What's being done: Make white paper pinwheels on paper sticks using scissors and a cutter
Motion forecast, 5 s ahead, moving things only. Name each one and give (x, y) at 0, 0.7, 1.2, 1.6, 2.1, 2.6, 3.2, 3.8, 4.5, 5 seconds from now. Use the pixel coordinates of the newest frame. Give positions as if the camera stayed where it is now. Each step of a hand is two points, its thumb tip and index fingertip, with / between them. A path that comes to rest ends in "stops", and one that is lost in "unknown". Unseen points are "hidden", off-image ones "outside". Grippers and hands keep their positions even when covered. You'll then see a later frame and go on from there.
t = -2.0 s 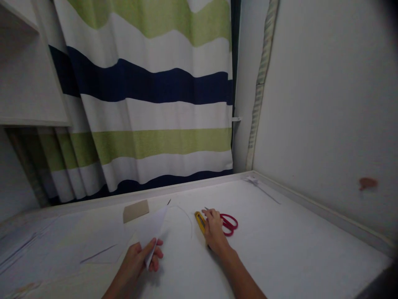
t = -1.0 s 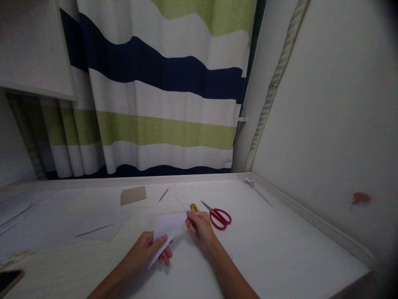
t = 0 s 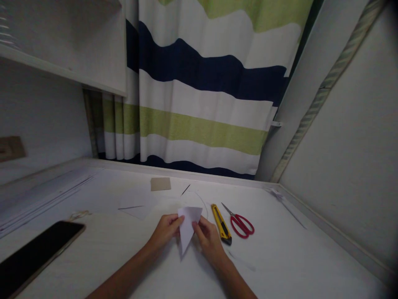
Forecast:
left hand: (188, 217)/(189, 224) (187, 216)/(189, 223) (184, 212)/(189, 222) (182, 210)/(188, 219) (187, 218)/(188, 223) (183, 213)/(183, 221) (186, 226)/(194, 221) stops
right hand: (194, 225)/(188, 216) (194, 224)/(189, 214) (198, 233)/(186, 218) (199, 233)/(187, 219) (198, 233)/(186, 220) (186, 231)/(182, 218) (196, 230)/(191, 227) (198, 222)/(198, 217) (199, 224)/(198, 228) (199, 224)/(201, 230)

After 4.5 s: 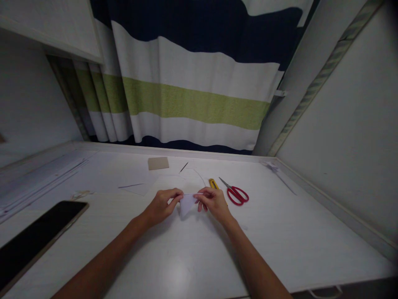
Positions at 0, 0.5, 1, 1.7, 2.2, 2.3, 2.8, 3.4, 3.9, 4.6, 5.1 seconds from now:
white folded paper square: (188, 203) (188, 204) (188, 204) (188, 206) (187, 201) (187, 201) (188, 202) (188, 196) (187, 197) (195, 191) (190, 199)
left hand: (183, 197)/(185, 199) (182, 199)/(186, 199) (183, 199)/(187, 200) (183, 200)/(185, 198) (187, 195)/(188, 200) (186, 194)/(187, 198) (185, 194)/(186, 198) (180, 186)/(185, 196) (188, 195)/(188, 200) (191, 206)/(188, 210) (194, 196)/(190, 205)
right hand: (196, 196)/(196, 199) (196, 196)/(198, 201) (197, 197)/(198, 201) (197, 197)/(202, 204) (197, 196)/(200, 202) (198, 195)/(201, 202) (198, 195)/(201, 202) (199, 191)/(202, 199) (200, 191)/(202, 198) (210, 188)/(211, 196) (203, 192)/(204, 201)

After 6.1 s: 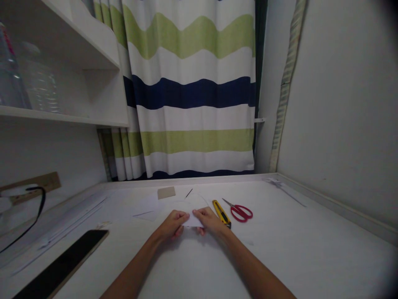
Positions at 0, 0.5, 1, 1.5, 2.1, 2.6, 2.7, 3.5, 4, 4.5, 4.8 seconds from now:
white folded paper square: (193, 221) (189, 220) (188, 215) (188, 220) (189, 217) (189, 225) (189, 225) (201, 214) (195, 219) (188, 212) (189, 206)
left hand: (191, 216)/(187, 229) (190, 210)/(190, 221) (186, 208)/(186, 215) (190, 209)/(190, 219) (174, 202)/(176, 211) (192, 214)/(189, 224) (193, 215)/(190, 224) (188, 217)/(183, 228) (194, 226)/(196, 207) (190, 214)/(193, 205) (186, 209)/(191, 208)
right hand: (193, 211)/(194, 222) (192, 216)/(198, 225) (196, 208)/(195, 220) (190, 216)/(194, 227) (196, 213)/(201, 224) (189, 215)/(192, 222) (190, 214)/(192, 219) (206, 203)/(210, 210) (196, 209)/(199, 217) (194, 209)/(192, 215) (192, 212)/(193, 216)

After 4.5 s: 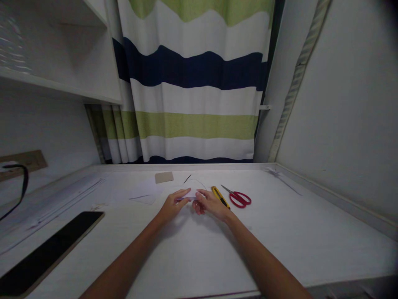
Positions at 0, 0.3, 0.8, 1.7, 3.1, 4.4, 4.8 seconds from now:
white folded paper square: (189, 197) (190, 191) (186, 191) (191, 198) (188, 192) (176, 182) (179, 182)
red-handled scissors: (236, 197) (236, 197) (236, 197) (236, 197) (233, 196) (199, 207) (198, 209)
left hand: (190, 199)/(193, 190) (186, 194)/(191, 193) (180, 191)/(186, 189) (186, 190)/(188, 192) (185, 202)/(186, 184) (172, 192)/(176, 173) (175, 193)/(179, 175)
right hand: (196, 194)/(192, 200) (193, 197)/(193, 201) (193, 199)/(194, 203) (200, 193)/(201, 197) (236, 198)/(238, 197) (211, 208)/(194, 219) (207, 207)/(196, 223)

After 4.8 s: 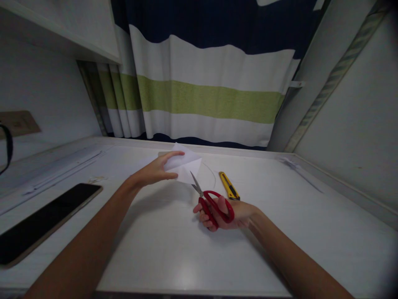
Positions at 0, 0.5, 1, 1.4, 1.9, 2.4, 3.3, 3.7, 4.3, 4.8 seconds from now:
right hand: (220, 198)/(203, 214) (220, 196)/(200, 213) (221, 195)/(200, 213) (220, 194)/(200, 213) (218, 195)/(197, 213) (209, 191)/(199, 213) (205, 191)/(198, 211) stops

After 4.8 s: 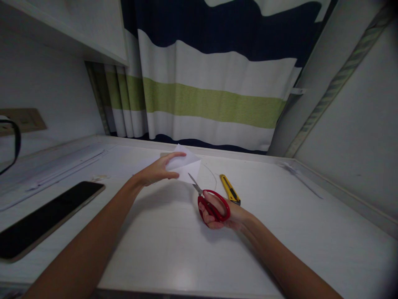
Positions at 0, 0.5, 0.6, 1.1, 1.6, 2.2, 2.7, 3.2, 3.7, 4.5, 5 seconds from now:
white folded paper square: (185, 165) (184, 165) (184, 165) (181, 163) (192, 193) (206, 173) (211, 171) (199, 169) (188, 157) (193, 161) (193, 162)
red-handled scissors: (208, 201) (207, 200) (208, 199) (212, 201) (225, 180) (227, 181) (229, 180) (223, 185) (218, 191) (213, 201) (214, 200)
left hand: (180, 176)/(186, 156) (179, 176)/(187, 156) (179, 175)/(187, 155) (175, 172)/(182, 153) (183, 199)/(197, 182) (194, 169)/(190, 155) (207, 180)/(205, 168) (193, 174)/(193, 170) (185, 165)/(182, 157) (190, 166)/(186, 160) (190, 167)/(186, 162)
right hand: (206, 191)/(202, 211) (206, 190)/(201, 210) (206, 190)/(202, 210) (211, 192)/(206, 210) (214, 187)/(219, 183) (220, 185)/(222, 180) (224, 183)/(225, 179) unknown

